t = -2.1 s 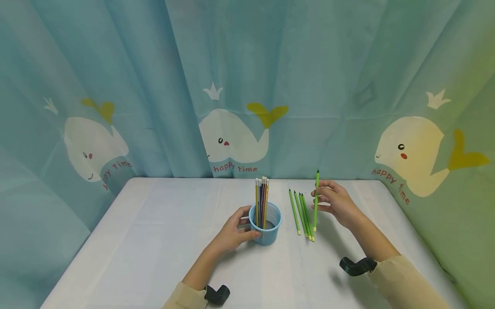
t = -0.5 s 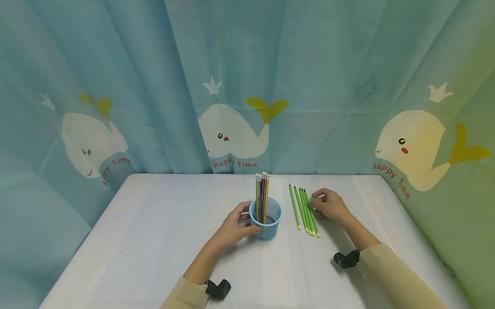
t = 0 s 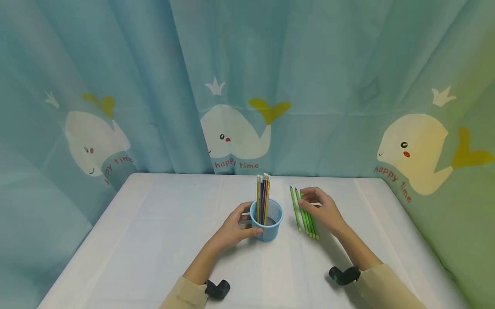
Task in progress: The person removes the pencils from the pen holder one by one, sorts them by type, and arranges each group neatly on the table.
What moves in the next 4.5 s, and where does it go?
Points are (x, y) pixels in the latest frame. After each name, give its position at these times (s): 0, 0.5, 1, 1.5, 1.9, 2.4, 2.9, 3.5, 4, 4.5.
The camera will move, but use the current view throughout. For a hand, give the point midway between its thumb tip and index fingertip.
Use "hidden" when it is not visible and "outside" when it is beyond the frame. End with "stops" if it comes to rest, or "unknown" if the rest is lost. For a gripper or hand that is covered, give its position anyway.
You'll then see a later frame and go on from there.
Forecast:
yellow pencil: (258, 199) (258, 199) (258, 198) (254, 199) (251, 197) (247, 194) (240, 189) (233, 194) (228, 205) (222, 214)
left hand: (260, 217) (251, 200) (260, 199) (257, 200) (253, 197) (247, 189) (243, 186) (236, 185) (230, 190) (224, 197)
right hand: (300, 197) (273, 212) (267, 216) stops

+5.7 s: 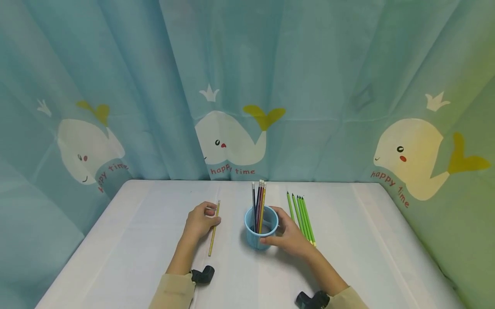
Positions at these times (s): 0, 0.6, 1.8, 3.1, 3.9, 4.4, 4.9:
dark blue pencil: (254, 207) (254, 207) (254, 207) (250, 205) (244, 199) (233, 199) (224, 205)
left hand: (217, 214) (219, 211) (254, 210) (253, 207) (245, 200) (233, 195) (227, 196)

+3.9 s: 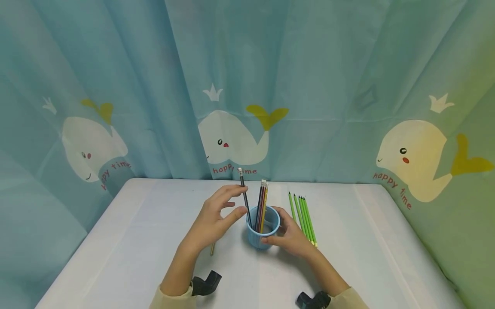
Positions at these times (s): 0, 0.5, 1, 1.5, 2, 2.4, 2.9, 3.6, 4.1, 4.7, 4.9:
dark blue pencil: (246, 198) (236, 199) (226, 204) (218, 209) (213, 217) (210, 221) (208, 225) (215, 227) stops
left hand: (247, 200) (235, 194) (229, 195) (222, 196) (217, 200) (214, 206) (213, 210) (214, 208) (226, 200) (249, 208) (255, 212)

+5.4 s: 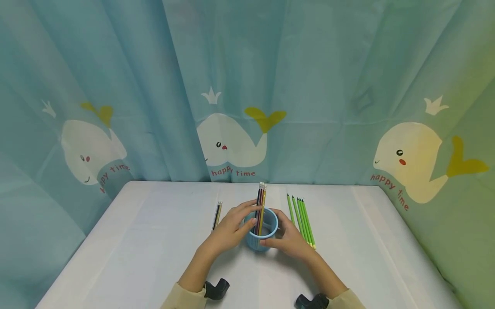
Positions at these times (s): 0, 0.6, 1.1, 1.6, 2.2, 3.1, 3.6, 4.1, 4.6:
black pencil: (258, 209) (255, 208) (252, 205) (245, 197) (227, 191) (209, 195) (205, 204) (204, 217) (206, 228)
left hand: (259, 215) (257, 213) (253, 208) (245, 201) (227, 192) (209, 185) (207, 192) (208, 203) (210, 215)

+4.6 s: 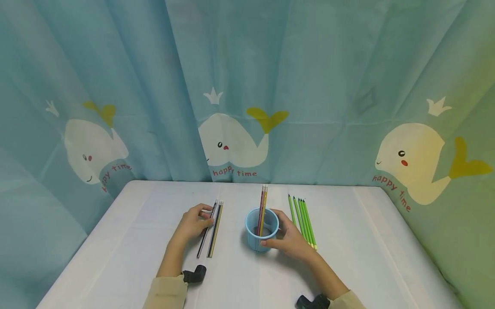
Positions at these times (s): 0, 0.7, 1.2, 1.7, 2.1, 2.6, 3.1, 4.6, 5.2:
red pencil: (261, 210) (261, 210) (261, 210) (261, 210) (260, 212) (258, 211) (255, 209) (234, 203) (213, 201)
left hand: (211, 215) (212, 216) (219, 206) (254, 210) (265, 216) (262, 214) (258, 210) (237, 197) (213, 186)

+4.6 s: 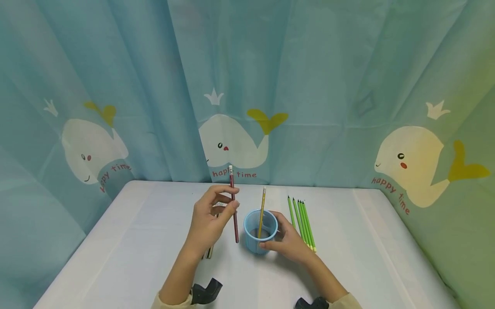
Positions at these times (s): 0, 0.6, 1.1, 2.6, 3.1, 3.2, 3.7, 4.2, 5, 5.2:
red pencil: (234, 203) (213, 201) (201, 201) (201, 223) (201, 228) (201, 228) (204, 231) stops
left hand: (237, 197) (213, 187) (203, 184) (205, 206) (205, 213) (206, 213) (207, 214) (207, 210) (227, 199) (238, 198)

